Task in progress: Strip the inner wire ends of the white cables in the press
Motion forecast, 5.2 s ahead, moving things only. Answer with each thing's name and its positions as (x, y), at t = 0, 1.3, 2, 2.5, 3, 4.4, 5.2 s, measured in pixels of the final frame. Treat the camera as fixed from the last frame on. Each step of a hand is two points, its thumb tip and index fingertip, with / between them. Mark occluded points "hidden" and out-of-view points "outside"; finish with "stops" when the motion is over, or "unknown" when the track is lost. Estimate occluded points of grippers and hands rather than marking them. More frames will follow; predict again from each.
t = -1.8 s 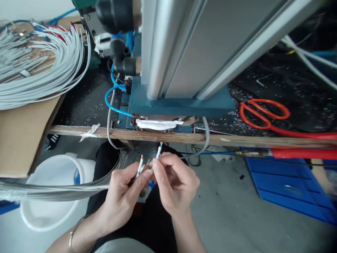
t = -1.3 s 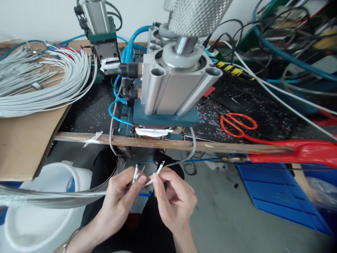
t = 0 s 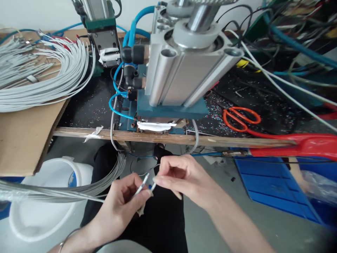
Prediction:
taped bundle of white cables: (58, 195) (59, 192) (74, 179) (90, 171) (88, 171) (58, 190) (45, 197)
left hand: (151, 188)/(142, 202) (137, 169)/(133, 187) (142, 157)/(144, 171) (146, 153)/(146, 169) (147, 153)/(147, 168) (143, 171)/(140, 190) (145, 180)/(142, 192)
right hand: (153, 183)/(166, 189) (151, 160)/(145, 163) (152, 138)/(148, 146) (154, 133)/(152, 144) (155, 134)/(151, 144) (150, 164)/(144, 170) (150, 171)/(153, 181)

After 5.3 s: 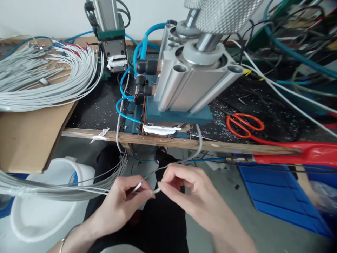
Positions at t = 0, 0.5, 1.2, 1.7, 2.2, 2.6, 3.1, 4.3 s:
taped bundle of white cables: (58, 193) (64, 190) (67, 190) (67, 188) (66, 189) (84, 176) (100, 170) (86, 176)
left hand: (155, 192)/(151, 206) (151, 175)/(152, 189) (158, 191)/(156, 206) (150, 176)/(151, 189) (139, 178)/(142, 194) (149, 166)/(151, 181) (151, 160)/(155, 174) (149, 167)/(151, 182)
right hand: (159, 184)/(166, 197) (159, 163)/(160, 176) (165, 182)/(181, 193) (163, 165)/(155, 169) (155, 161)/(145, 170) (159, 144)/(154, 162) (159, 140)/(157, 158) (157, 149)/(151, 165)

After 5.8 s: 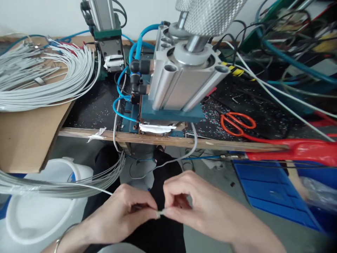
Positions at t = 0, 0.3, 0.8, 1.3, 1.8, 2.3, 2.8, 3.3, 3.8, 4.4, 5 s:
taped bundle of white cables: (58, 190) (61, 189) (64, 185) (86, 172) (94, 166) (95, 167) (91, 170) (72, 179) (70, 183) (95, 167) (97, 166)
left hand: (160, 209)/(153, 220) (155, 178)/(155, 196) (148, 177)/(149, 185) (145, 157)/(151, 164) (151, 151)/(155, 158) (153, 150)/(155, 158) (152, 151)/(156, 160) (150, 174)/(156, 179) (151, 156)/(156, 166) (156, 149)/(157, 158) (156, 149)/(158, 159)
right hand: (166, 207)/(176, 215) (156, 171)/(162, 180) (157, 164)/(155, 168) (154, 141)/(150, 148) (158, 135)/(156, 146) (158, 134)/(157, 146) (158, 134)/(157, 146) (157, 160)/(154, 171) (156, 140)/(153, 150) (158, 134)/(158, 146) (158, 134)/(158, 147)

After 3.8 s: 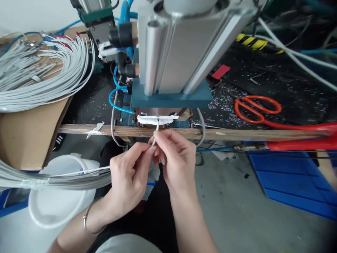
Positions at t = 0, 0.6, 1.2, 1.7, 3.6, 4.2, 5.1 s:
taped bundle of white cables: (61, 182) (86, 164) (88, 163) (85, 165) (30, 211) (48, 208) (52, 206)
orange-handled scissors: (250, 107) (250, 107) (250, 107) (250, 107) hidden (218, 239) outside
left hand: (151, 150)/(156, 161) (155, 143)/(157, 152) (156, 143)/(158, 153) (155, 143)/(157, 153) (162, 211)/(168, 212) (170, 219)/(173, 229) (167, 223)/(171, 235)
right hand: (154, 132)/(152, 144) (158, 126)/(157, 140) stops

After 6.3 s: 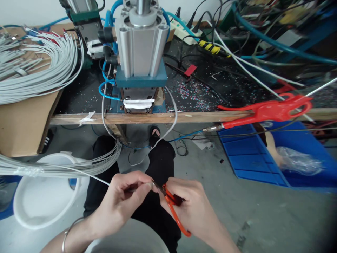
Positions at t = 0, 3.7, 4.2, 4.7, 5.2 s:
taped bundle of white cables: (55, 171) hidden outside outside outside
curved bundle of white cables: (41, 86) (41, 86) (41, 86) (50, 94) (56, 99)

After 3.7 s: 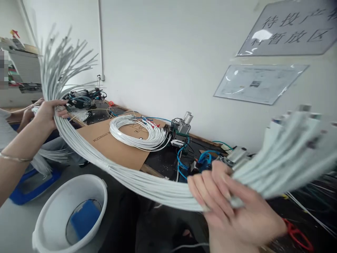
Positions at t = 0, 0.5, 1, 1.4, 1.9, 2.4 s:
taped bundle of white cables: (124, 177) (136, 137) (126, 124) (123, 124) (118, 122) (123, 132)
curved bundle of white cables: (138, 144) (138, 144) (137, 144) (136, 145) (134, 168) (133, 177)
left hand: (69, 99)/(70, 101) (138, 127)/(138, 120) (144, 108)/(143, 107) (142, 110)/(141, 108) (138, 99)/(136, 99) (149, 117)/(146, 114)
right hand: (221, 174)/(227, 197) (151, 105)/(157, 110) unknown

